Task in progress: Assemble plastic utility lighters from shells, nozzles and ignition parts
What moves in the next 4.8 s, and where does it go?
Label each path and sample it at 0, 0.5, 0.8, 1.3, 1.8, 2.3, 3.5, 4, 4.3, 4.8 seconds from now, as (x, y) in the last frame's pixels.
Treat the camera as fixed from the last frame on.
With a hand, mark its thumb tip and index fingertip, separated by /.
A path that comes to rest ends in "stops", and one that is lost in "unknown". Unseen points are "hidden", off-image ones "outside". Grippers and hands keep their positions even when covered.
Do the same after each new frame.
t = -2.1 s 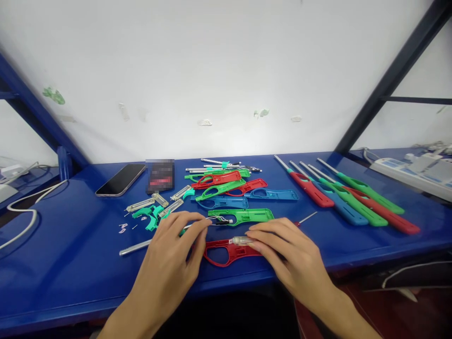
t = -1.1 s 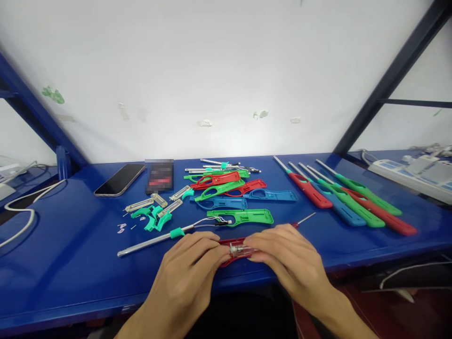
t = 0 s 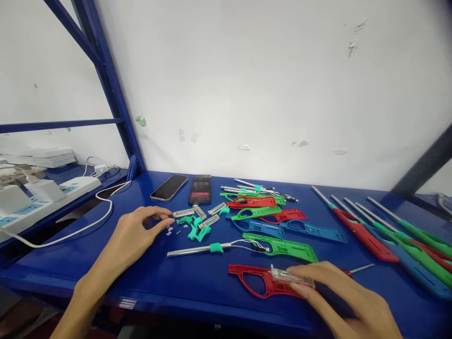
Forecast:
red lighter shell half: (269, 282) (269, 282) (269, 282) (269, 282) (269, 282) (269, 282) (274, 276) (273, 277) (273, 273) (280, 265)
clear plastic gas tank: (291, 278) (217, 207) (197, 206) (186, 213) stops
metal nozzle tube with teal collar and wires: (215, 248) (215, 248) (215, 248) (215, 248) (215, 248) (215, 246) (195, 247) (194, 244) (213, 234) (253, 185)
left hand: (173, 218)/(170, 217) (154, 205)/(150, 225) (157, 208)/(154, 211) (135, 201)/(152, 222) (166, 224)/(173, 240) (231, 241)/(234, 245) (207, 236)/(215, 259) (204, 236)/(207, 255) (227, 224)/(228, 241) (271, 200)/(270, 189)
right hand: (301, 289)/(290, 277) (217, 205)/(225, 207) (197, 208)/(199, 199) (194, 206)/(200, 201) (305, 263)/(297, 262) (293, 274)/(287, 275) (286, 278)/(274, 271) (278, 282)/(274, 272) (276, 286)/(270, 263) (286, 274)/(283, 255)

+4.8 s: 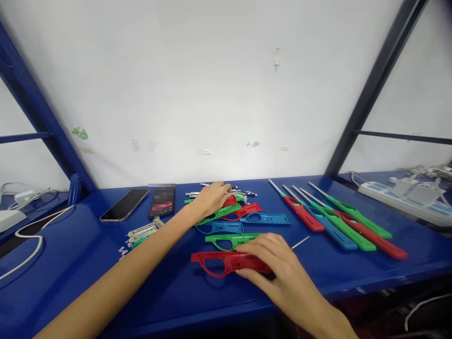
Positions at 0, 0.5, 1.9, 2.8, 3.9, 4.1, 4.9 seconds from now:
red lighter shell half: (232, 262) (248, 211) (239, 215) stops
red utility lighter with teal trigger: (299, 209) (298, 209) (223, 288) (203, 286) stops
small screwdriver with purple handle: (292, 248) (292, 248) (283, 255) (318, 234) (260, 240) (257, 242) (258, 247)
left hand: (233, 200)/(232, 190) (242, 222)/(244, 212) (203, 306)/(209, 274) (188, 299)/(202, 270) (192, 297)/(202, 272) stops
right hand: (240, 268)/(237, 251) (296, 196)/(294, 193) (294, 251)/(282, 254) (303, 233)/(297, 209) (256, 245)/(256, 209) (254, 240)/(252, 232) (258, 233)/(255, 224)

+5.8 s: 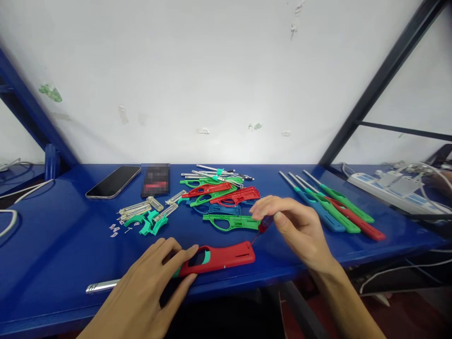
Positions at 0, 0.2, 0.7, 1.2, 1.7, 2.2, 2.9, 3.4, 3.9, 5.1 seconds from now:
right hand: (272, 216)/(262, 217) (265, 223)/(266, 219) (259, 233)/(261, 227) (262, 227)/(270, 228) (260, 225)/(265, 223) (252, 222)/(265, 222) (268, 209)/(256, 200) (265, 215)/(268, 214) (260, 219)/(271, 219) (261, 222)/(266, 221)

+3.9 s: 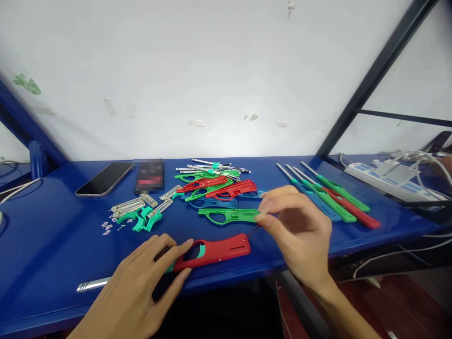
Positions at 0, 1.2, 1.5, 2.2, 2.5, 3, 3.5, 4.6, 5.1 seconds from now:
small screwdriver with purple handle: (259, 220) (257, 221) (256, 217) (265, 230) (263, 230) (242, 195) (117, 204) (102, 201) (266, 249)
right hand: (254, 212)/(264, 212) (254, 216)/(258, 214) (262, 208)/(251, 197) (240, 237)/(245, 244) (239, 234)/(247, 242) (220, 206)/(228, 214) (111, 217)/(118, 220) (84, 212)/(105, 211) (236, 255)/(228, 237)

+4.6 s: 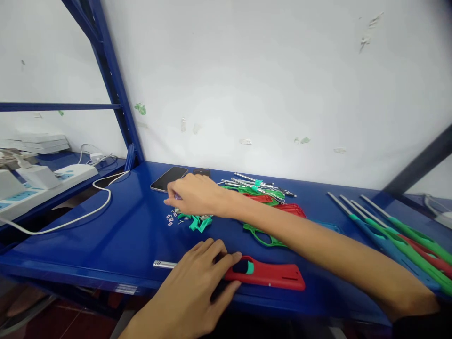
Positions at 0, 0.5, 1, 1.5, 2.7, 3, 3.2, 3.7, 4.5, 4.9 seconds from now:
red utility lighter with teal trigger: (242, 269) (241, 266) (243, 266) (247, 258) (241, 262) (239, 261) (240, 260) (236, 252) (237, 274) (243, 271)
small screwdriver with purple handle: (177, 196) (330, 286) (332, 299) (330, 293) outside outside outside outside (340, 333) (350, 326)
left hand: (230, 278)/(243, 256) (229, 273)/(244, 253) (210, 285)/(239, 272) (231, 265)/(243, 258) (228, 275)/(236, 271) (224, 278)/(234, 271) (228, 273)/(233, 273) (233, 262)/(243, 258) (245, 287)/(247, 279) (227, 279)/(242, 276)
right hand: (166, 201)/(176, 204) (290, 281)/(279, 258) (296, 281)/(286, 264) (311, 278)/(288, 260) (300, 324)/outside (282, 310)/outside (279, 311)/outside (278, 312)/outside unknown

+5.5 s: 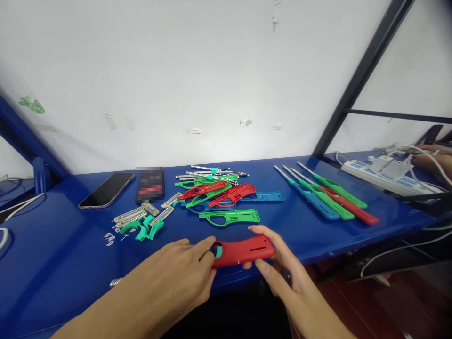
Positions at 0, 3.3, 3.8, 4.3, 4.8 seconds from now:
small screwdriver with purple handle: (285, 274) (269, 268) (268, 265) (261, 260) (258, 257)
left hand: (199, 269)/(208, 274) (162, 272)/(177, 277) (185, 269)/(199, 253) (185, 272)/(206, 251) (188, 272)/(199, 261)
right hand: (260, 257)/(252, 227) (242, 258)/(239, 245) (242, 259)/(239, 235) (237, 259)/(230, 238) (233, 257)/(226, 240)

